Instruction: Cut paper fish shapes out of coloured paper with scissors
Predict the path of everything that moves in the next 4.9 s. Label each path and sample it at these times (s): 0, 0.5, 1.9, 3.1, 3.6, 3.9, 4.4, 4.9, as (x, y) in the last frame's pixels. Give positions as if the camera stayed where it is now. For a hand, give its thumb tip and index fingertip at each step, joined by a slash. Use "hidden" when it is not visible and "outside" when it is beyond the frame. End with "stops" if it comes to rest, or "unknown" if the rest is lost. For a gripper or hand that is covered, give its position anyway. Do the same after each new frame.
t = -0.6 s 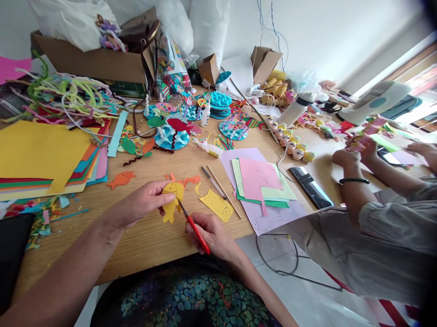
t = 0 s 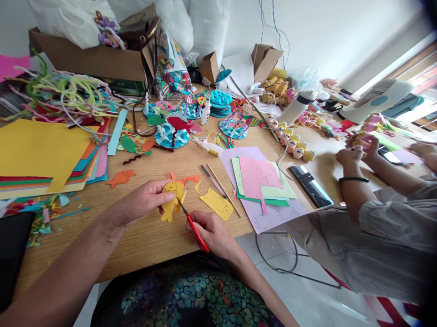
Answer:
yellow paper fish: (170, 200) (170, 199) (181, 199) (182, 203) (181, 205) stops
right hand: (183, 221)/(194, 234) (181, 218)/(191, 233) (186, 212)/(183, 225) (184, 216)/(188, 227) (185, 215)/(188, 228) (185, 215)/(189, 228) stops

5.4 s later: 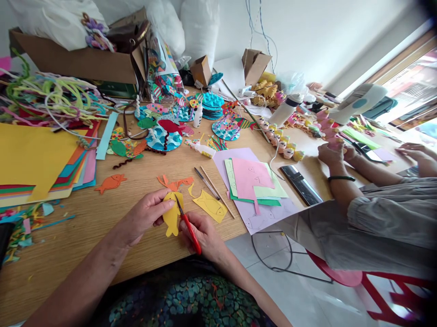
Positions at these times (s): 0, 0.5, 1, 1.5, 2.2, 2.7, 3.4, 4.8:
red-handled scissors: (188, 225) (188, 226) (188, 226) (188, 227) (187, 229) (186, 231) (188, 213) (175, 216)
yellow paper fish: (171, 214) (171, 218) (168, 220) (166, 222) (161, 224) (157, 225) (158, 207) (106, 197)
left hand: (179, 203)/(171, 208) (180, 206)/(172, 211) (178, 207)/(171, 213) (177, 210)/(176, 213) (174, 213)/(167, 217) (172, 216)/(165, 220) (165, 197)/(157, 204) (107, 187)/(104, 192)
right hand: (177, 222)/(183, 234) (176, 222)/(178, 234) (175, 224)/(186, 237) (176, 224)/(187, 237) (174, 228)/(185, 238) (174, 229)/(186, 240) (175, 209)/(180, 223) (164, 229)/(169, 223)

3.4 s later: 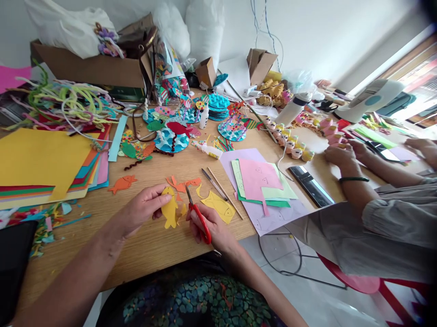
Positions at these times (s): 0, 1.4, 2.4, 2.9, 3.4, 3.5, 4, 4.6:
red-handled scissors: (198, 213) (185, 216) (210, 223) (211, 225) (237, 207) (234, 204) (224, 202) (221, 206)
yellow paper fish: (169, 207) (122, 197) (124, 188) stops
yellow paper piece with fish outline: (220, 207) (220, 207) (220, 207) (220, 207) (220, 207) (220, 207) (214, 211) (211, 213)
thin yellow paper offcut: (182, 212) (182, 212) (167, 220) (175, 197) (185, 181) stops
left hand: (176, 198)/(169, 205) (121, 188)/(119, 193) (159, 235)/(170, 217) (166, 197)/(171, 203) (195, 198)/(193, 206) (200, 205)/(203, 199) (208, 211)/(207, 198) (204, 226)/(204, 218)
right hand: (186, 210)/(190, 223) (175, 228)/(180, 223) (202, 232)/(205, 229) (203, 233)/(208, 231) (231, 216)/(232, 212) (232, 213)/(232, 209) (226, 214)/(224, 204) (224, 216)/(221, 204)

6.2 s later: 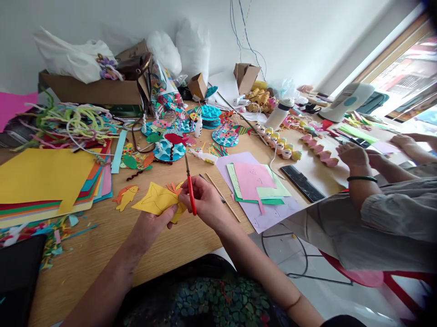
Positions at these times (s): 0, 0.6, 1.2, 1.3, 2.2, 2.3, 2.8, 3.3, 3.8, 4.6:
red-handled scissors: (190, 186) (186, 221) (188, 221) (188, 221) (189, 221) (189, 221) (192, 223) stops
yellow paper piece with fish outline: (158, 201) (142, 194) (148, 194) (148, 194) (150, 194) (150, 195) (154, 195) (154, 195) (155, 196) (159, 197)
left hand: (178, 206)/(176, 208) (165, 191)/(166, 195) (169, 193)/(172, 196) (170, 193)/(173, 197) (172, 195)/(172, 200) (172, 196)/(173, 201) (176, 198)/(177, 201) (177, 198)/(178, 201) (176, 199)/(179, 207) (180, 202)/(182, 204)
right hand: (177, 196)/(184, 192) (175, 220)/(184, 233) (179, 218)/(184, 233) (180, 218)/(184, 233) (180, 222)/(187, 234) (180, 221)/(188, 235) (181, 221)/(186, 235) (184, 221)/(186, 236) (185, 221)/(189, 237) (185, 224)/(191, 239)

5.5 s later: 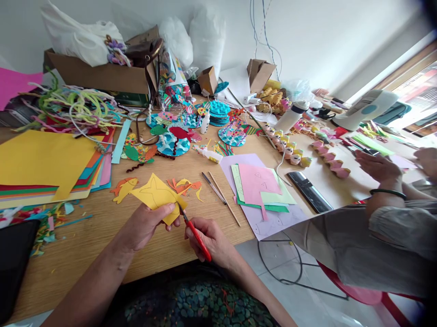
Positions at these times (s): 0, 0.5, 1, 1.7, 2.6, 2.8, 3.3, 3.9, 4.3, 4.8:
yellow paper piece with fish outline: (160, 196) (160, 195) (162, 197) (164, 198) (165, 197) (166, 198) (167, 199) stops

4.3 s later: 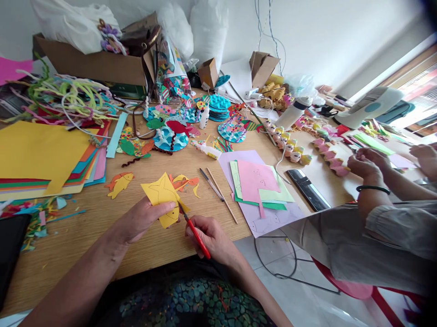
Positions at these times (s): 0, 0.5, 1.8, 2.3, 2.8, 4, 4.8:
yellow paper piece with fish outline: (164, 195) (165, 195) (169, 198) (169, 198) (167, 199) (171, 200) (170, 201)

